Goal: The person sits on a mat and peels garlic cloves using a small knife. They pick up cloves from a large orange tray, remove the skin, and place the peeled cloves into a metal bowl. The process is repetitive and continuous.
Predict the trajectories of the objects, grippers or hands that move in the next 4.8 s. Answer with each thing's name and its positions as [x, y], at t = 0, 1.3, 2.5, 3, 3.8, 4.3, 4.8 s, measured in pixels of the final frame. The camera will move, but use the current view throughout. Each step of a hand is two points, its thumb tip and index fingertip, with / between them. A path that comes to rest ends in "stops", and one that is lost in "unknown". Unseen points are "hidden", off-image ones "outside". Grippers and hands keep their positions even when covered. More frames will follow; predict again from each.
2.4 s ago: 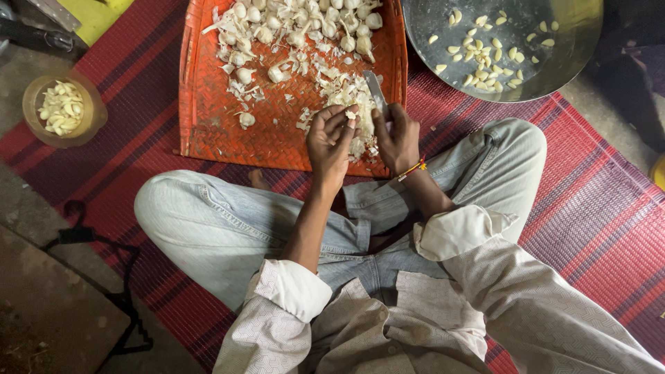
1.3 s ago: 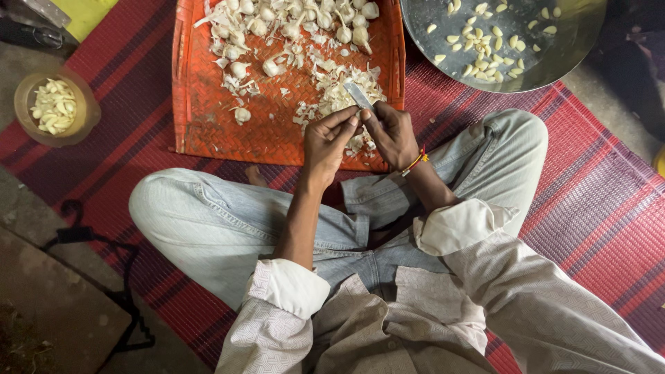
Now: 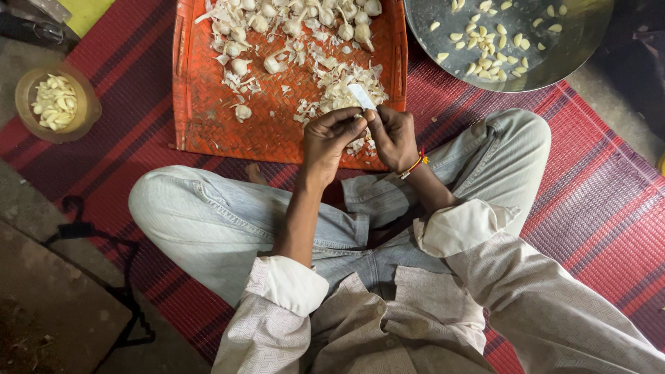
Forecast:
left hand: [361, 125]/[358, 111] [352, 120]/[351, 103] [352, 118]/[345, 103] [350, 118]/[346, 103] stops
right hand: [368, 112]/[375, 131] [358, 118]/[366, 115] [360, 118]/[359, 115] [361, 114]/[363, 117] [362, 113]/[363, 130] [367, 110]/[367, 135] [368, 112]/[369, 138]

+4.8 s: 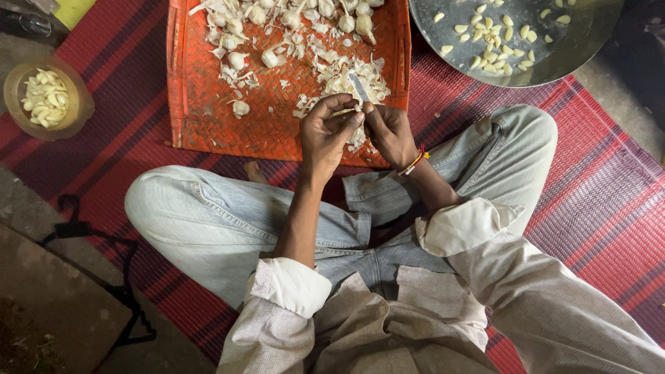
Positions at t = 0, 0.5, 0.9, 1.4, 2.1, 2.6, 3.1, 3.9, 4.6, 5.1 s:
small knife with pink handle: [367, 103] [381, 99] [366, 100] [368, 103] [366, 107] [373, 97] [380, 103] [443, 62] [396, 74] [353, 86]
small garlic clove: [359, 107] [351, 100] [355, 103] [360, 108] [357, 115] [340, 98] [341, 99] hidden hidden hidden
small white garlic bulb: [240, 108] [240, 108] [240, 108] [240, 108] [240, 108] [240, 108] [240, 108] [240, 108] [299, 76] [325, 94]
left hand: [358, 116]/[350, 98] [350, 107]/[348, 93] [355, 113]/[347, 94] [359, 119]/[353, 99] [359, 125]/[354, 109] [342, 108]/[333, 92] [339, 109]/[336, 93] [335, 105]/[339, 105] [307, 90]/[294, 66] [337, 109]/[324, 82]
right hand: [370, 105]/[370, 132] [366, 109]/[373, 111] [367, 105]/[364, 121] [372, 107]/[369, 131] [368, 110]/[369, 137] [372, 103]/[374, 129] [366, 109]/[373, 109] [424, 59]/[427, 68] [383, 82]/[382, 90] [339, 92]/[342, 101]

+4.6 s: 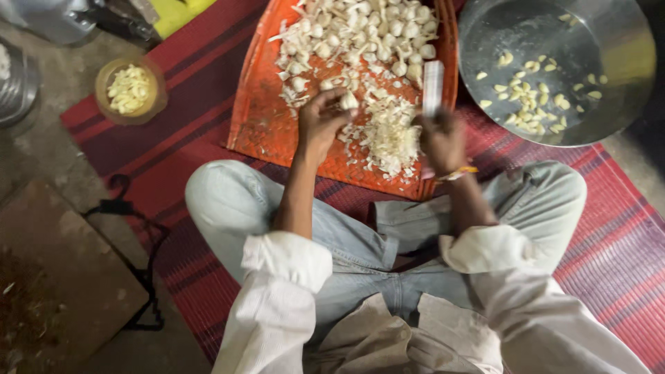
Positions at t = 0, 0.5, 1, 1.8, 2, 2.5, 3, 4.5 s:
small knife with pink handle: [430, 112] [394, 114] [399, 138] [385, 131] [382, 126] [383, 118] [405, 105] [394, 135]
small white garlic bulb: [348, 102] [371, 116] [366, 105] [370, 101] [369, 100] [369, 99] [373, 101] [287, 118]
left hand: [351, 115]/[344, 94] [377, 132]/[370, 108] [367, 118]/[358, 88] [368, 115]/[358, 90] [368, 114]/[359, 92] [368, 112]/[361, 91] [368, 111]/[364, 84] [334, 120]/[329, 100]
right hand: [418, 117]/[416, 124] [381, 117]/[382, 126] [393, 137]/[385, 137] [384, 142]/[383, 142] [380, 143]/[379, 138] [383, 134]/[383, 132] [391, 115]/[389, 117] [382, 134]/[378, 148]

